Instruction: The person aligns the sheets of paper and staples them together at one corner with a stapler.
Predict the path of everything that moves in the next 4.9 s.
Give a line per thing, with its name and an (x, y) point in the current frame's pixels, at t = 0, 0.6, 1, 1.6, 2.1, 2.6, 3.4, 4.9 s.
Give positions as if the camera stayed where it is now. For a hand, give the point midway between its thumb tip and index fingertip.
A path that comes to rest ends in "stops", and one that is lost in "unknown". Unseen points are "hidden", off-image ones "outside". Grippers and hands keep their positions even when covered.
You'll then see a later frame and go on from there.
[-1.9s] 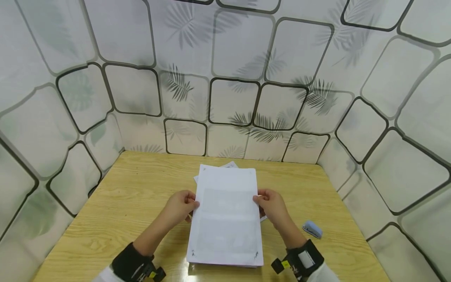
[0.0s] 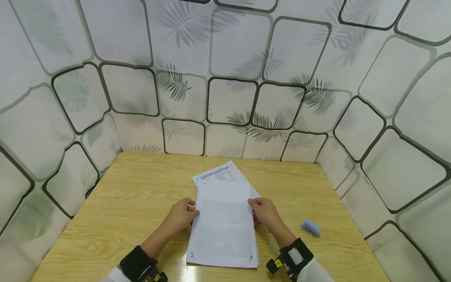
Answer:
left hand: (197, 208) (196, 208) (195, 209) (196, 210) (199, 215) (191, 218) (194, 213) (192, 177)
right hand: (248, 202) (251, 200) (258, 208) (255, 214) (252, 215) (250, 212) (249, 206) (258, 203)

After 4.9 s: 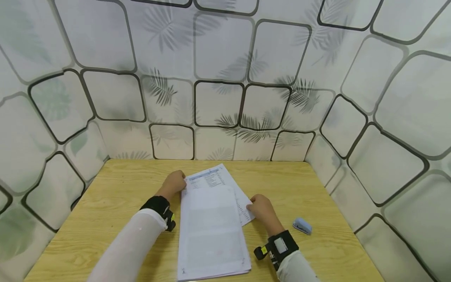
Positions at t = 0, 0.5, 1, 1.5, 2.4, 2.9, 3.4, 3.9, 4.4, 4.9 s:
paper sheet with printed table: (220, 183) (221, 182) (225, 171) (233, 156) (227, 153) (215, 182) (214, 211) (210, 223) (211, 230) (211, 231)
left hand: (183, 181) (186, 179) (191, 162) (196, 147) (200, 138) (192, 167) (184, 194) (180, 206) (183, 210) (181, 213)
right hand: (250, 204) (251, 200) (257, 185) (267, 172) (259, 177) (248, 184) (242, 199) (236, 212) (235, 220) (236, 221)

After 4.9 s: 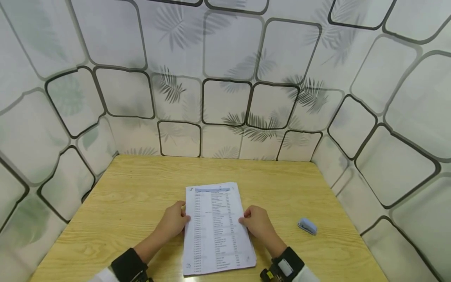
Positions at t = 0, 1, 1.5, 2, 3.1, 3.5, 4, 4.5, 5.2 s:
stack of white paper sheets: (218, 231) (218, 231) (216, 229) (214, 227) (214, 197) (217, 178) (227, 151) (222, 188) (224, 179)
paper sheet with printed table: (216, 228) (217, 228) (216, 229) (214, 227) (214, 197) (217, 178) (227, 151) (222, 188) (224, 178)
left hand: (187, 209) (182, 210) (189, 214) (189, 210) (186, 189) (185, 174) (191, 152) (196, 183) (197, 181)
right hand: (241, 219) (245, 215) (242, 218) (243, 216) (244, 193) (250, 182) (260, 162) (249, 188) (251, 183)

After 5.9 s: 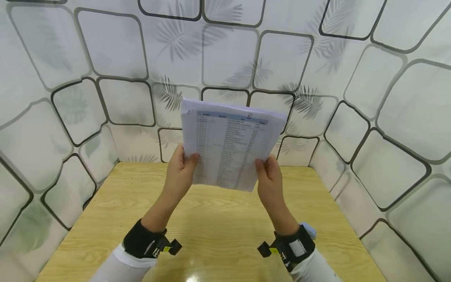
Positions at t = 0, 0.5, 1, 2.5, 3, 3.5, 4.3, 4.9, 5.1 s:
stack of white paper sheets: (229, 146) (221, 187) (222, 179) (225, 191) (226, 183) (226, 185) (224, 192) (221, 197) (221, 199)
paper sheet with printed table: (229, 146) (221, 187) (222, 179) (225, 191) (226, 183) (226, 185) (224, 192) (221, 197) (221, 199)
left hand: (198, 151) (195, 183) (195, 178) (198, 187) (198, 179) (197, 173) (194, 176) (193, 181) (193, 182)
right hand: (257, 158) (246, 187) (247, 182) (250, 189) (253, 181) (256, 176) (253, 177) (250, 183) (250, 184)

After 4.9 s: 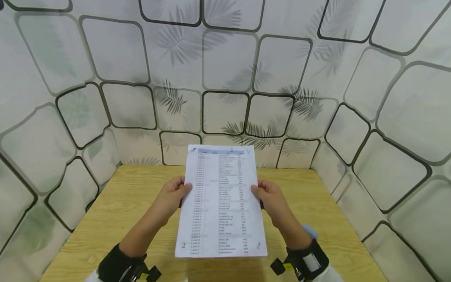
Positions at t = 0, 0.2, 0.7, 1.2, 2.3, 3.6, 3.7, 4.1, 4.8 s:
stack of white paper sheets: (221, 200) (221, 201) (220, 205) (220, 209) (221, 220) (219, 233) (220, 234) stops
paper sheet with printed table: (221, 200) (221, 201) (220, 205) (220, 209) (221, 220) (219, 233) (220, 234) stops
left hand: (193, 183) (193, 184) (193, 188) (193, 192) (196, 204) (196, 218) (195, 219) (195, 222) (203, 204)
right hand: (250, 186) (250, 186) (249, 190) (248, 194) (247, 205) (244, 220) stops

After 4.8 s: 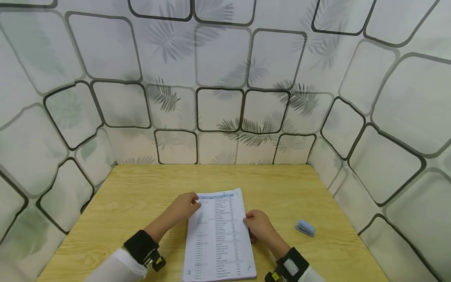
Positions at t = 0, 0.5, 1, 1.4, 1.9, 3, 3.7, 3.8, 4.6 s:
small blue stapler: (305, 228) (305, 228) (305, 228) (305, 228) (305, 228) (300, 223) (255, 208) (252, 207) (246, 207)
left hand: (200, 202) (214, 189) stops
right hand: (244, 219) (244, 218) (244, 218) (244, 218) (247, 218) (298, 218) (255, 207) (252, 206) (245, 205)

